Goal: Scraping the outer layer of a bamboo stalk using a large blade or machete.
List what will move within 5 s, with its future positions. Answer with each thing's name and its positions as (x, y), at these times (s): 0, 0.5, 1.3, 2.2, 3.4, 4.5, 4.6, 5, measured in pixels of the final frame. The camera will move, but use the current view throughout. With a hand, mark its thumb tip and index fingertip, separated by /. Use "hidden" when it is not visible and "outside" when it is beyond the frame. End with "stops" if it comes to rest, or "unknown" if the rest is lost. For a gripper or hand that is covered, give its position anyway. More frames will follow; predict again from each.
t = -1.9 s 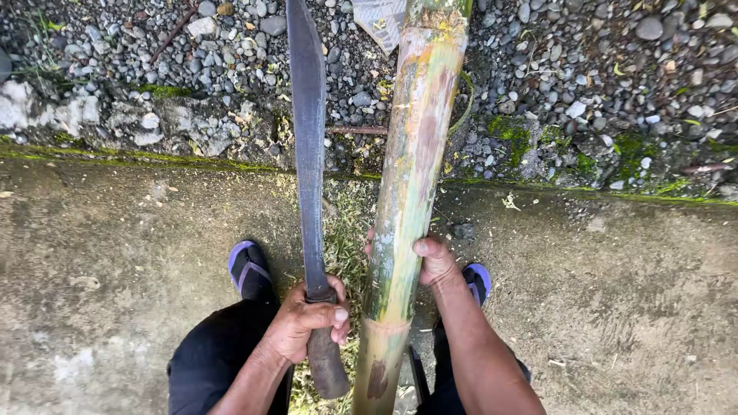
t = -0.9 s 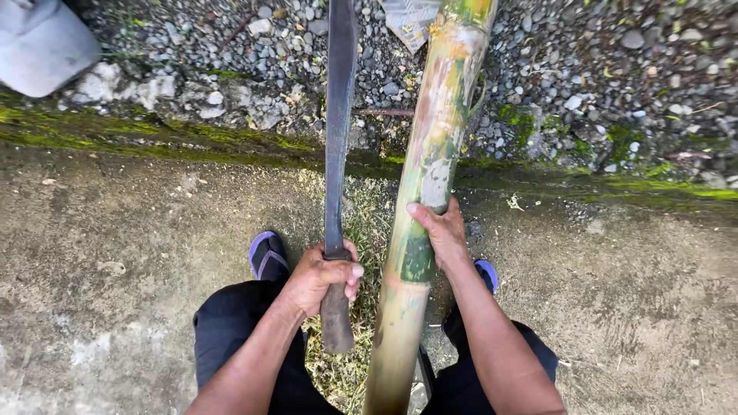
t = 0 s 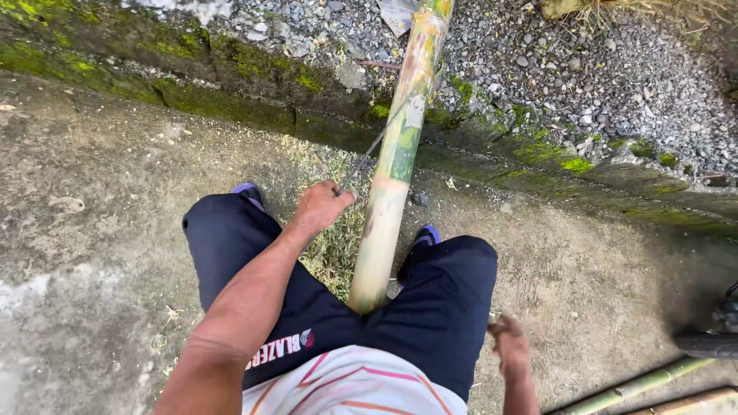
machete with wooden handle: (371, 149) (409, 174) (406, 190) (400, 142) (388, 144) (387, 164) (386, 163) (416, 195)
left hand: (353, 195)/(338, 198) (362, 217)/(349, 210) (370, 211)/(352, 198) (382, 202)/(379, 213) (375, 181)/(387, 215) (407, 215)/(402, 196) (415, 209)/(408, 177) (377, 197)/(351, 142)
right hand: (495, 328)/(496, 314) (532, 278)/(533, 285) (432, 183)/(428, 174) (503, 109)/(518, 100) (399, 121)/(400, 133) (383, 179)/(384, 178) (383, 184)/(385, 189) (408, 195)/(403, 201)

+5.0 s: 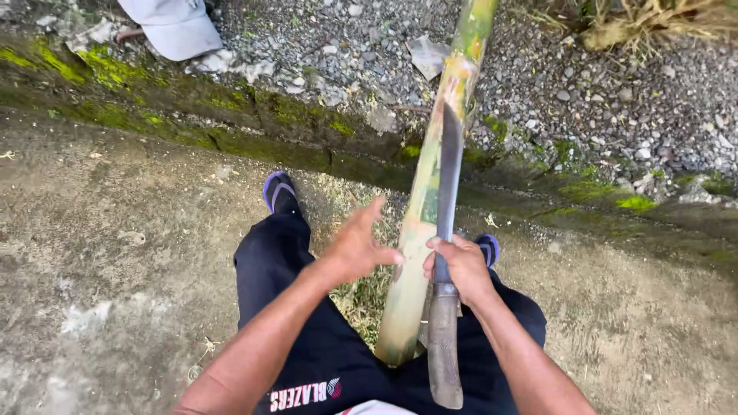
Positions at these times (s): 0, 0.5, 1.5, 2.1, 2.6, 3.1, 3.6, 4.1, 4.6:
machete with wooden handle: (444, 242) (431, 193) (431, 101) (433, 76) (433, 78) (433, 80) (415, 123) (401, 180) (391, 215)
left hand: (399, 245)/(377, 188) (415, 252)/(419, 254) (419, 97)/(402, 110) (432, 74)/(412, 68) unknown
right hand: (435, 241)/(430, 247) (408, 230)/(396, 224) (492, 116)/(503, 119) (496, 97)/(506, 81) unknown

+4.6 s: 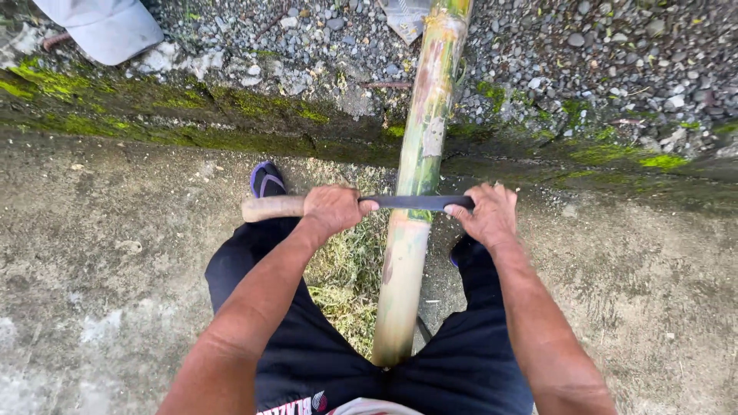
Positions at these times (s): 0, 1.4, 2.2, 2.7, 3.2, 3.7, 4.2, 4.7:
machete with wooden handle: (378, 202) (421, 52) (386, 189) (384, 190) (403, 72) (391, 108) (378, 169) (393, 113)
left hand: (380, 203)/(350, 211) (420, 50)/(399, 52) (388, 188)/(362, 193) (382, 191)/(357, 199) (401, 66)/(377, 81) (388, 106)/(367, 121) (376, 167)/(354, 181) (392, 110)/(368, 128)
right hand: (444, 212)/(465, 201) (484, 60)/(505, 44) (445, 198)/(467, 187) (442, 193)/(464, 183) (464, 77)/(484, 68) (450, 99)/(472, 84) (436, 172)/(460, 161) (456, 107)/(478, 99)

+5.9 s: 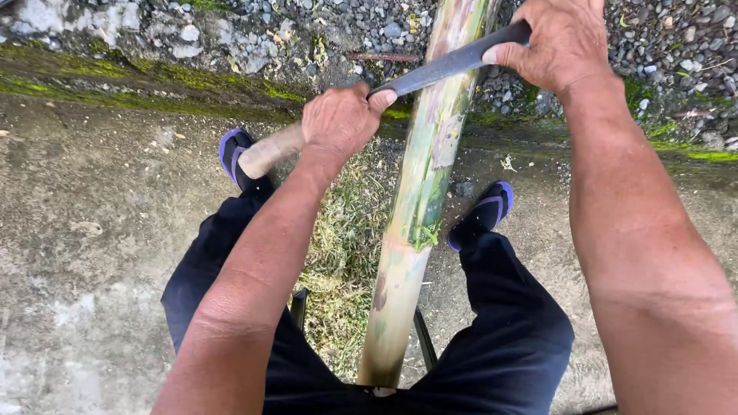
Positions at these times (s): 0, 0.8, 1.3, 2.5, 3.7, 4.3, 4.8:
machete with wooden handle: (398, 86) (402, 103) (384, 188) (381, 201) (380, 226) (387, 223) (384, 203)
left hand: (393, 91)/(364, 106) (396, 109)/(367, 123) (378, 189)/(342, 197) (377, 198)/(345, 204) (377, 229)/(344, 227) (386, 232)/(348, 235) (381, 213)/(353, 210)
right hand: (493, 62)/(521, 40) (493, 89)/(525, 67) (461, 202)/(499, 178) (458, 210)/(494, 190) (456, 238)/(492, 218) (462, 227)/(491, 204) (460, 213)/(487, 199)

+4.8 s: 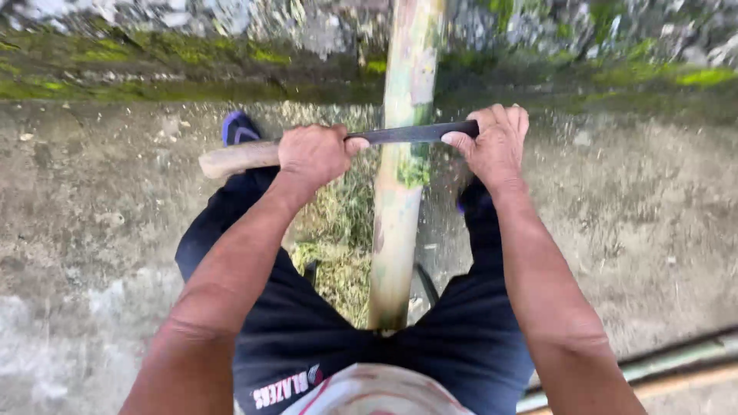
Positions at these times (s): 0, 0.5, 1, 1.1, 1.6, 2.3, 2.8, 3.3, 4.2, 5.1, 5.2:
machete with wooden handle: (369, 137) (371, 113) (372, 114) (371, 151) (366, 119) (367, 141) (366, 142) (370, 128) (387, 134) (382, 141) (387, 145)
left hand: (365, 142)/(340, 147) (367, 116)/(341, 119) (370, 115)/(343, 123) (369, 152)/(341, 164) (362, 122)/(337, 135) (362, 141)/(337, 155) (359, 160)/(340, 169) (358, 156)/(338, 166) (378, 155)/(354, 157) (367, 170)/(343, 167) (367, 161)/(345, 162)
right hand: (443, 140)/(470, 126) (445, 105)/(476, 82) (451, 107)/(479, 88) (446, 153)/(473, 134) (444, 107)/(468, 86) (442, 136)/(473, 117) (440, 136)/(464, 113) (495, 174)/(533, 138) (540, 235)/(580, 217) (531, 232)/(569, 214) (530, 232)/(570, 214)

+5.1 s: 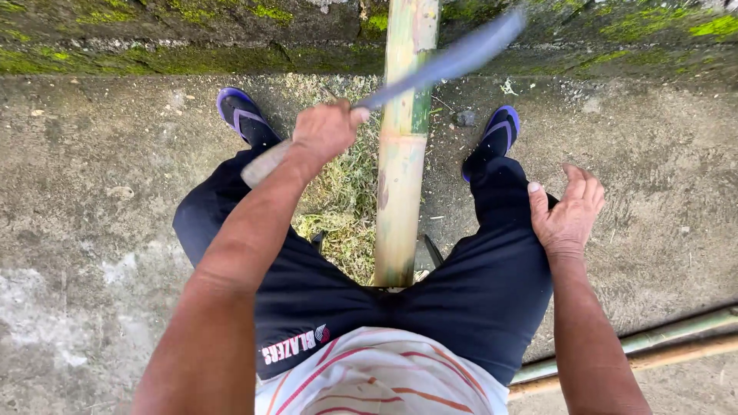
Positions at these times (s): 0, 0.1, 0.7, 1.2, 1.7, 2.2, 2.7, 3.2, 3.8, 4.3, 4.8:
machete with wooden handle: (381, 97) (386, 102) (394, 151) (391, 169) (398, 125) (393, 146) (397, 68) (391, 57) (403, 109) (402, 140) (385, 61)
left hand: (366, 125)/(343, 127) (366, 117)/(345, 124) (382, 150)/(362, 140) (367, 176)/(364, 169) (403, 135)/(365, 144) (400, 154)/(356, 160) (391, 95)/(364, 97) (377, 71)/(362, 88) (393, 105)/(374, 124) (388, 130)/(374, 139) (373, 74)/(359, 89)
right hand: (531, 183)/(569, 162) (530, 183)/(570, 162) (525, 185)/(562, 163) (476, 158)/(464, 167) (539, 185)/(574, 171) (548, 182)/(576, 170) stops

